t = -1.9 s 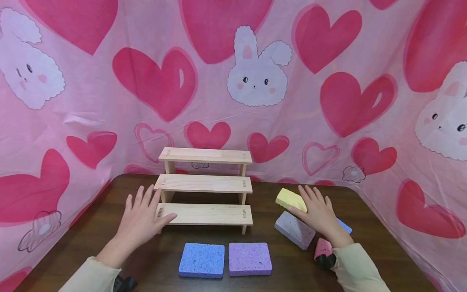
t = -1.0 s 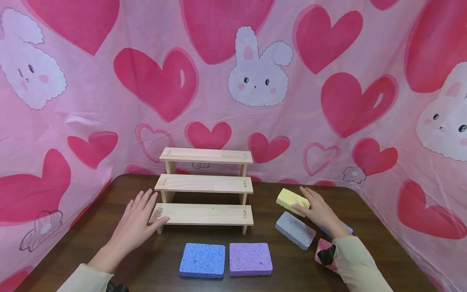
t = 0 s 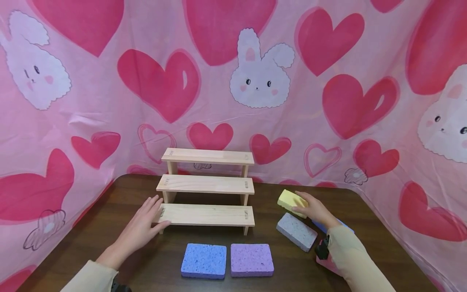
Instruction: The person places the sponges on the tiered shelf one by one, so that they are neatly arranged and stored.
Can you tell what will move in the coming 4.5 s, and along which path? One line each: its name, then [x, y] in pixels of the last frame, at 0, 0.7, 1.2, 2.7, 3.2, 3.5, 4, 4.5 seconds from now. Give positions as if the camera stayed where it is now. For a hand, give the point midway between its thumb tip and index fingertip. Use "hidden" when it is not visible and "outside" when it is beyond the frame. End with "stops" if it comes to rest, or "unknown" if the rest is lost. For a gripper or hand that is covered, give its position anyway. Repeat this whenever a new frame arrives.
yellow sponge: [294, 203] [294, 203] [294, 202] [295, 201] [297, 189] [297, 185] [295, 175] [291, 166]
right hand: [295, 201] [296, 207] [298, 209] [300, 205] [303, 193] [302, 189] [301, 180] [297, 170]

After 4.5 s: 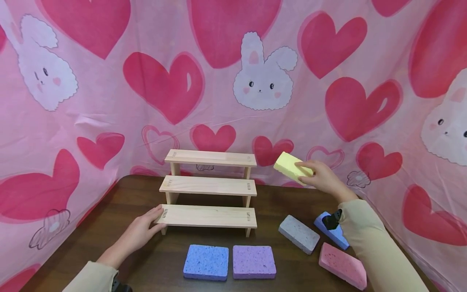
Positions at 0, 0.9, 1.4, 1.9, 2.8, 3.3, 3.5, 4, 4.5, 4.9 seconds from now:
yellow sponge: [293, 168] [274, 153] [260, 150] [247, 150] [227, 153] [215, 154] [212, 156] [201, 160] [197, 159] [196, 157]
right hand: [299, 172] [278, 158] [265, 155] [251, 154] [230, 156] [217, 158] [214, 160] [204, 164] [199, 163] [200, 160]

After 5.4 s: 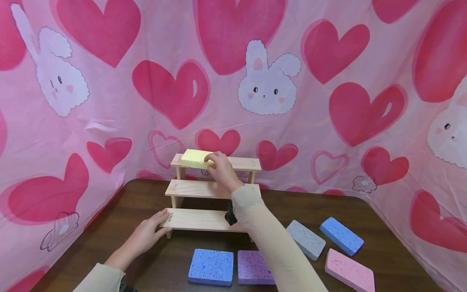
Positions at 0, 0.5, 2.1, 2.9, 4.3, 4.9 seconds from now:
right hand: [205, 164] [204, 164] [201, 163] [202, 163] [241, 170] [262, 171]

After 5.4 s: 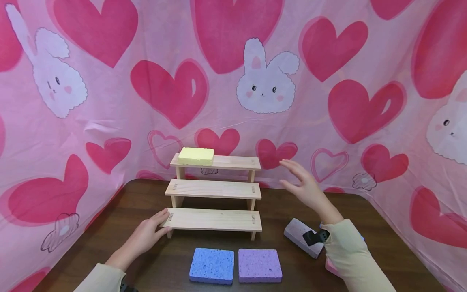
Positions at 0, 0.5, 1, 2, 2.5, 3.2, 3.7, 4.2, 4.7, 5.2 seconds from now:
right hand: [281, 173] [300, 180] [317, 190] [337, 220] [342, 229] [348, 239] [350, 243] [351, 243] [351, 242] [347, 234]

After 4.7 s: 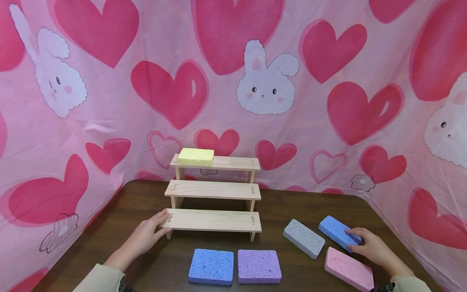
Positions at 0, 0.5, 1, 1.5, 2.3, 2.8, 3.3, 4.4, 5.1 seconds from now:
blue sponge: [340, 234] [336, 226] [328, 216] [320, 209] [304, 196] [296, 186] [289, 180] [267, 167] [254, 163]
right hand: [349, 243] [345, 235] [338, 224] [330, 216] [315, 202] [306, 192] [298, 185] [276, 173] [262, 168]

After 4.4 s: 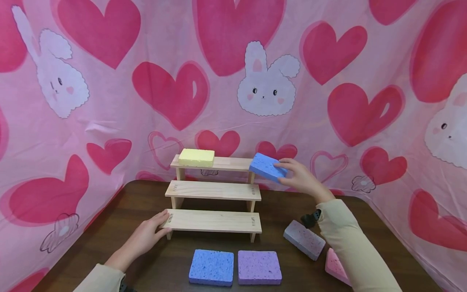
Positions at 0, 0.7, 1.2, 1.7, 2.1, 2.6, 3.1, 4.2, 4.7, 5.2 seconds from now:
blue sponge: [268, 168] [255, 164] [246, 162] [239, 163] [236, 164] [235, 164] [235, 162] stops
right hand: [277, 174] [263, 169] [254, 168] [246, 167] [243, 167] [243, 167] [241, 165] [241, 164] [242, 164] [245, 163]

